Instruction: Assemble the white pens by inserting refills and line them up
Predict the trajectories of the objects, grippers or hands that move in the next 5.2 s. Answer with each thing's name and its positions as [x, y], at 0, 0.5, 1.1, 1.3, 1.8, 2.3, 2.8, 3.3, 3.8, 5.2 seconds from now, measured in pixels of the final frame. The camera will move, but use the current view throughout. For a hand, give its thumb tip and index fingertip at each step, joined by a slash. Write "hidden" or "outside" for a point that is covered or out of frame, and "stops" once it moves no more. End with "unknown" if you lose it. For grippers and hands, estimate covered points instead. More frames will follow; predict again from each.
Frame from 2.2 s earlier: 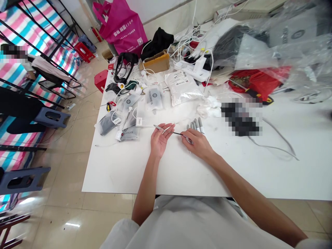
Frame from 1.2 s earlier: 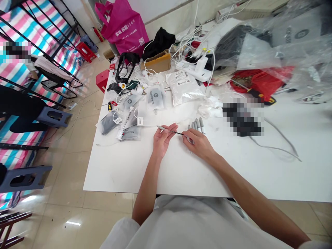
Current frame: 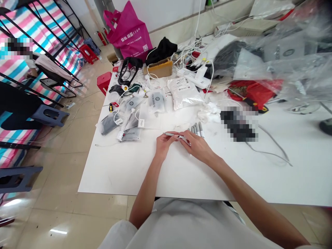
white pen barrel: [184, 139] [168, 127] [175, 84] [177, 83] [179, 83] [180, 83] [180, 82] [180, 81] [182, 80] [183, 83]
grey pen tip with refill: [170, 134] [154, 128] [156, 95] [158, 94] [153, 97] [155, 96] [156, 95] [157, 96] [158, 97] [155, 99]
left hand: [177, 135]/[177, 134] [157, 126]/[160, 125] [158, 90]/[162, 88] [158, 92]/[162, 90] [152, 93]/[155, 94] [156, 91]/[160, 93] [158, 89]/[162, 92] [158, 91]/[162, 92] [159, 94]/[163, 93] [159, 90]/[159, 94]
right hand: [181, 140]/[178, 137] [166, 126]/[163, 127] [172, 87]/[180, 77] [177, 84]/[182, 77] [179, 82]/[187, 78] [179, 82]/[187, 77] [180, 82]/[186, 76] [179, 83]/[189, 74] [181, 81]/[192, 75] [184, 77]/[192, 81]

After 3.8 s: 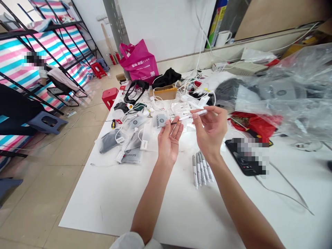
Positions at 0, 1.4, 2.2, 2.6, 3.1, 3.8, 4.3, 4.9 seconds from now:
white pen barrel: [193, 114] [194, 116] [191, 116] [191, 117] [192, 116] [197, 123] [201, 121] [200, 124]
grey pen tip with refill: [167, 124] [164, 127] [169, 128] [173, 129] [172, 128] [171, 132] [168, 131] [167, 132]
left hand: [168, 121]/[172, 121] [169, 119]/[169, 122] [176, 120]/[177, 124] [182, 122]/[182, 124] [183, 122]/[185, 121] [185, 120]/[189, 127] [177, 119]/[185, 120] [173, 119]/[181, 119]
right hand: [194, 116]/[204, 111] [197, 112]/[203, 115] [192, 116]/[201, 111] [192, 119]/[197, 107] [193, 118]/[196, 106] [187, 122]/[187, 120] [191, 120]/[188, 119] [188, 122]/[185, 121]

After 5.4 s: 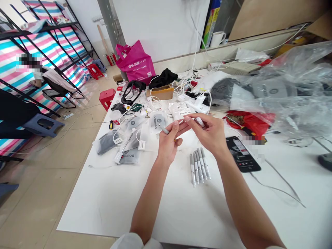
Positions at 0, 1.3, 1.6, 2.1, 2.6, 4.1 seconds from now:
white pen barrel: [196, 121] [192, 129] [193, 129] [193, 128] [190, 126] [180, 137]
left hand: [180, 120]/[185, 120] [170, 118]/[176, 122] [170, 118]/[176, 123] [168, 118]/[175, 122] [168, 118]/[175, 121] [166, 119]/[173, 122]
right hand: [186, 119]/[183, 118] [184, 129]/[176, 115] [184, 129]/[176, 115] [185, 130]/[177, 116] [184, 127]/[176, 116] [175, 137]/[165, 134]

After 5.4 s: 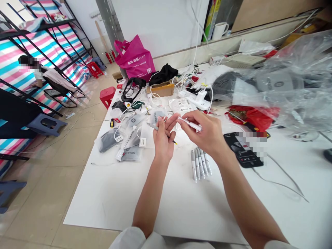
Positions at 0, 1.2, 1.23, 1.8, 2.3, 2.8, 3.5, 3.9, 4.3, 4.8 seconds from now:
white pen barrel: [189, 124] [185, 125] [186, 123] [184, 130] [180, 134] [180, 134] [182, 134] [181, 126] [184, 122] [180, 127]
left hand: [161, 116]/[169, 120] [161, 115]/[170, 116] [160, 115]/[169, 116] [159, 114]/[167, 117] [160, 115]/[168, 113] [162, 114]/[172, 111] [160, 114]/[168, 117] [161, 112]/[168, 119] [163, 112]/[169, 120] [171, 117]/[175, 118]
right hand: [181, 121]/[183, 121] [175, 129]/[176, 129] [177, 128]/[177, 128] [176, 130]/[171, 130] [173, 131]/[166, 132] [173, 129]/[163, 130] [172, 130]/[166, 131] [176, 128]/[171, 125] [182, 125]/[176, 123] [178, 129]/[173, 129]

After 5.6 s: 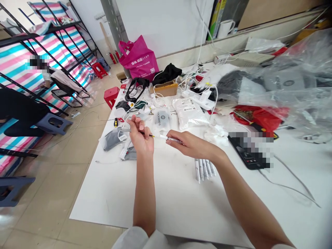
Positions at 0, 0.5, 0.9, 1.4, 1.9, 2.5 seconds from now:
white pen barrel: [171, 139] [171, 140] [169, 136] [170, 134] [175, 130] [175, 125]
grey pen tip with refill: [140, 131] [143, 131] [153, 126] [157, 122] [164, 114] [163, 116]
left hand: [126, 118]/[134, 116] [128, 117]/[136, 116] [159, 111]/[171, 116] [171, 114]/[179, 117] [172, 116]/[173, 118] [169, 117]/[176, 120]
right hand: [167, 142]/[172, 144] [167, 143]/[172, 146] [166, 138]/[163, 140] [164, 135]/[158, 130] [167, 130]/[167, 129] [172, 125]/[173, 132]

